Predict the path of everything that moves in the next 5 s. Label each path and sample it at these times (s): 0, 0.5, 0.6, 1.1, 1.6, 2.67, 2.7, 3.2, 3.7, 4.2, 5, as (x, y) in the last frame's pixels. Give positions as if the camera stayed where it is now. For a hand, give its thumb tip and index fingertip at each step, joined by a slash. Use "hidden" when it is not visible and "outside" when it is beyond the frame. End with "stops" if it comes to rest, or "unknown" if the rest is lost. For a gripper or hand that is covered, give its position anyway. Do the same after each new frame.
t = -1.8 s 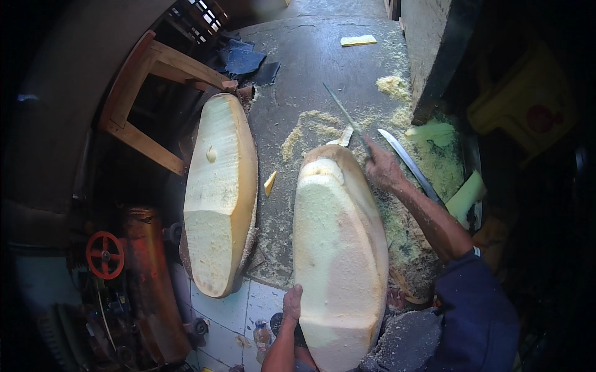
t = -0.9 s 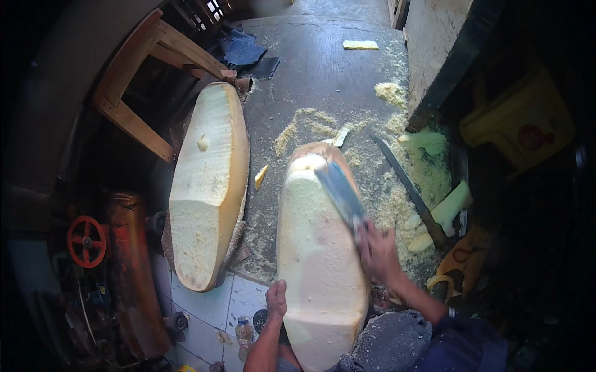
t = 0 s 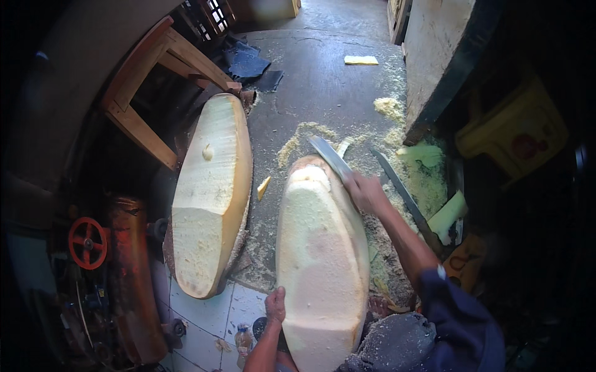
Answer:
pale foam seat cushion with pinkish edges: (322, 262) (321, 265) (322, 263) (320, 267) (316, 266) (303, 265) (304, 263) (305, 264) (305, 263) stops
flat blue metal rasp: (337, 166) (329, 164) (347, 188) (329, 234) (325, 203) (336, 229) (337, 233) (318, 209) (303, 164) (301, 168) (308, 158)
left hand: (280, 289)/(284, 298) (284, 282)/(287, 282) (287, 280)/(287, 280) (275, 283)/(281, 284) (269, 287)/(274, 287) (253, 283)/(266, 280) stops
right hand: (350, 181)/(348, 181) (351, 215)/(348, 205) (357, 224)/(355, 213) (338, 260)/(334, 242) (334, 237)/(333, 221) (333, 249)/(332, 233) (337, 262)/(335, 247) (332, 237)/(325, 223) (323, 200)/(307, 189) stops

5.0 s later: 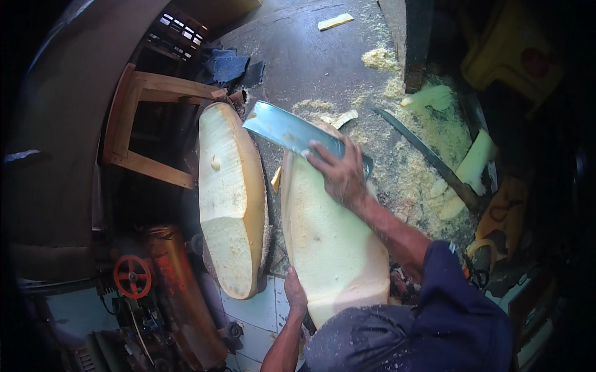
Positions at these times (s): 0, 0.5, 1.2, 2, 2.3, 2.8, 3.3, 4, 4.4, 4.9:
pale foam seat cushion with pinkish edges: (335, 240) (340, 241) (343, 240) (344, 239) (343, 238) (341, 239) (338, 236) (331, 234) (333, 210) (342, 178)
flat blue metal rasp: (305, 139) (301, 221) (309, 180) (323, 189) (314, 187) (314, 220) (314, 156) (353, 256) (336, 142) (394, 191)
left hand: (289, 270)/(303, 270) (289, 270)/(305, 269) (297, 268)/(308, 269) (293, 269)/(309, 269) (292, 267)/(310, 268) (284, 271)/(302, 268) (284, 267)/(303, 265) (284, 264)/(301, 261) (280, 232)/(299, 226) (279, 199)/(299, 199)
right hand: (335, 177)/(316, 170) (323, 231)/(309, 227) (319, 183)/(304, 173) (324, 188)/(317, 178) (334, 204)/(319, 198) (336, 230)/(319, 228) (346, 192)/(334, 187) (372, 256)/(357, 253) (358, 178)/(352, 162) (407, 229)/(403, 209)

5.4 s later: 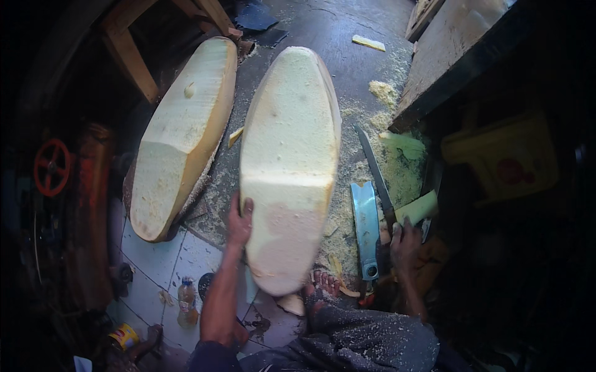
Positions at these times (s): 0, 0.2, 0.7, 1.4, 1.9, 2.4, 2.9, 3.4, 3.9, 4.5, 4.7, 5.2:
pale foam seat cushion with pinkish edges: (290, 166) (262, 161) (257, 161) (258, 155) (259, 157) (262, 158) (259, 156) (260, 156) (261, 156) (258, 160) stops
flat blue metal rasp: (366, 230) (366, 230) (366, 230) (366, 230) (366, 230) (366, 230) (366, 230) (366, 230) (366, 230) (366, 230) (369, 218) (285, 160)
long knife with dark handle: (381, 186) (379, 179) (299, 210) (306, 217) (307, 211) (283, 192) (308, 204) (303, 198) (300, 192) (405, 188) stops
left hand: (252, 199)/(236, 189) (209, 181)/(207, 173) (269, 208)/(245, 191) (265, 200)/(235, 187) stops
right hand: (398, 229)/(404, 219) (387, 226)/(398, 211) (351, 259)/(349, 236) (348, 247)/(346, 225) (346, 244)/(344, 222) (333, 237)/(331, 215) (346, 237)/(346, 217) (343, 233)/(343, 214) (334, 223)/(334, 204) (380, 243)/(396, 224) (366, 249)/(379, 225) (314, 194)/(291, 180)

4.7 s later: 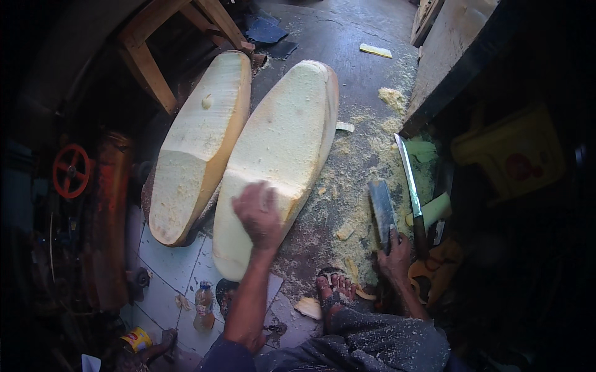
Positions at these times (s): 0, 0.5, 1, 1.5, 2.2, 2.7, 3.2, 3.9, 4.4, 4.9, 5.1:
flat blue metal rasp: (384, 221) (302, 167) (286, 190) (285, 190) (286, 180) (316, 198) (282, 181) (294, 185) (311, 154) (302, 161) (310, 150)
left hand: (273, 192)/(263, 185) (242, 193)/(223, 181) (242, 194)/(224, 182) (242, 193)/(224, 181) (244, 194)/(225, 180) (243, 196)/(224, 182) (242, 195)/(223, 181) (243, 194)/(223, 180) (247, 195)/(228, 181) stops
right hand: (381, 252)/(393, 228) (329, 199)/(308, 186) (332, 214)/(309, 205) (329, 209)/(309, 199) (331, 211)/(311, 199) (338, 218)/(324, 208) (320, 204)/(298, 199) (334, 200)/(312, 191) (344, 185)/(326, 173) (339, 189)/(318, 181) (343, 181)/(321, 171)

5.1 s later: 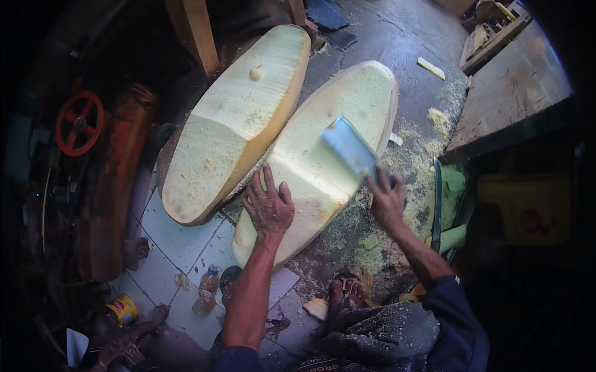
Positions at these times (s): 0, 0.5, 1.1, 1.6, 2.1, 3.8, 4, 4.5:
pale foam seat cushion with pinkish edges: (317, 163) (314, 164) (316, 163) (317, 163) (316, 168) (368, 170) stops
flat blue metal rasp: (357, 153) (364, 140) (328, 184) (363, 213) (319, 195) (428, 175) (416, 205) (431, 173)
left hand: (283, 185)/(264, 165) (284, 185)/(265, 164) (283, 186)/(265, 166) (280, 183)/(263, 163) (281, 184)/(266, 164) (321, 211)/(335, 208) (325, 205)/(329, 211) (318, 205)/(331, 219)
right hand: (378, 191)/(361, 176) (381, 179)/(371, 160) (368, 221)/(356, 204) (368, 239)/(362, 221) (364, 242)/(355, 222) (389, 232)/(398, 218) (387, 239)/(394, 224) (394, 220)/(400, 206)

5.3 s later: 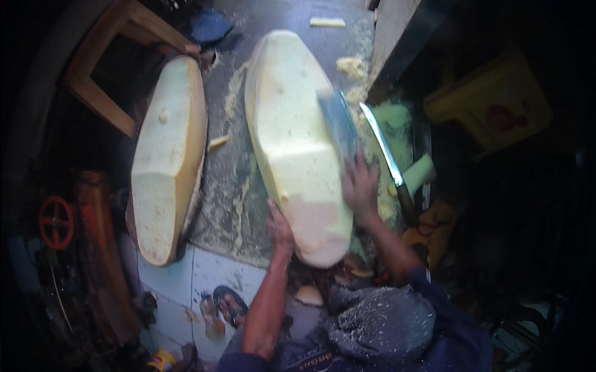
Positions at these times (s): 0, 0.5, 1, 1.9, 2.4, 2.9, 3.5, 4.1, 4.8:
pale foam seat cushion with pinkish edges: (298, 147) (304, 143) (299, 144) (284, 171) (290, 179) (265, 159) stops
flat blue metal rasp: (342, 130) (357, 214) (353, 151) (303, 148) (289, 81) (336, 124) (336, 124) hidden hidden
left hand: (273, 202)/(284, 207) (272, 198)/(290, 204) (270, 199)/(289, 202) (244, 236)/(261, 232) (247, 245)/(260, 248) (278, 251)/(264, 207) (197, 208)/(190, 184) outside (94, 349)/(104, 352)
right hand: (347, 189)/(347, 174) (352, 228)/(351, 212) (351, 202)/(351, 186) (346, 178)/(335, 167) (328, 114)/(316, 103) (252, 212)/(230, 197) (132, 334)/(114, 325) (281, 158)/(289, 157) (299, 183)/(308, 182)

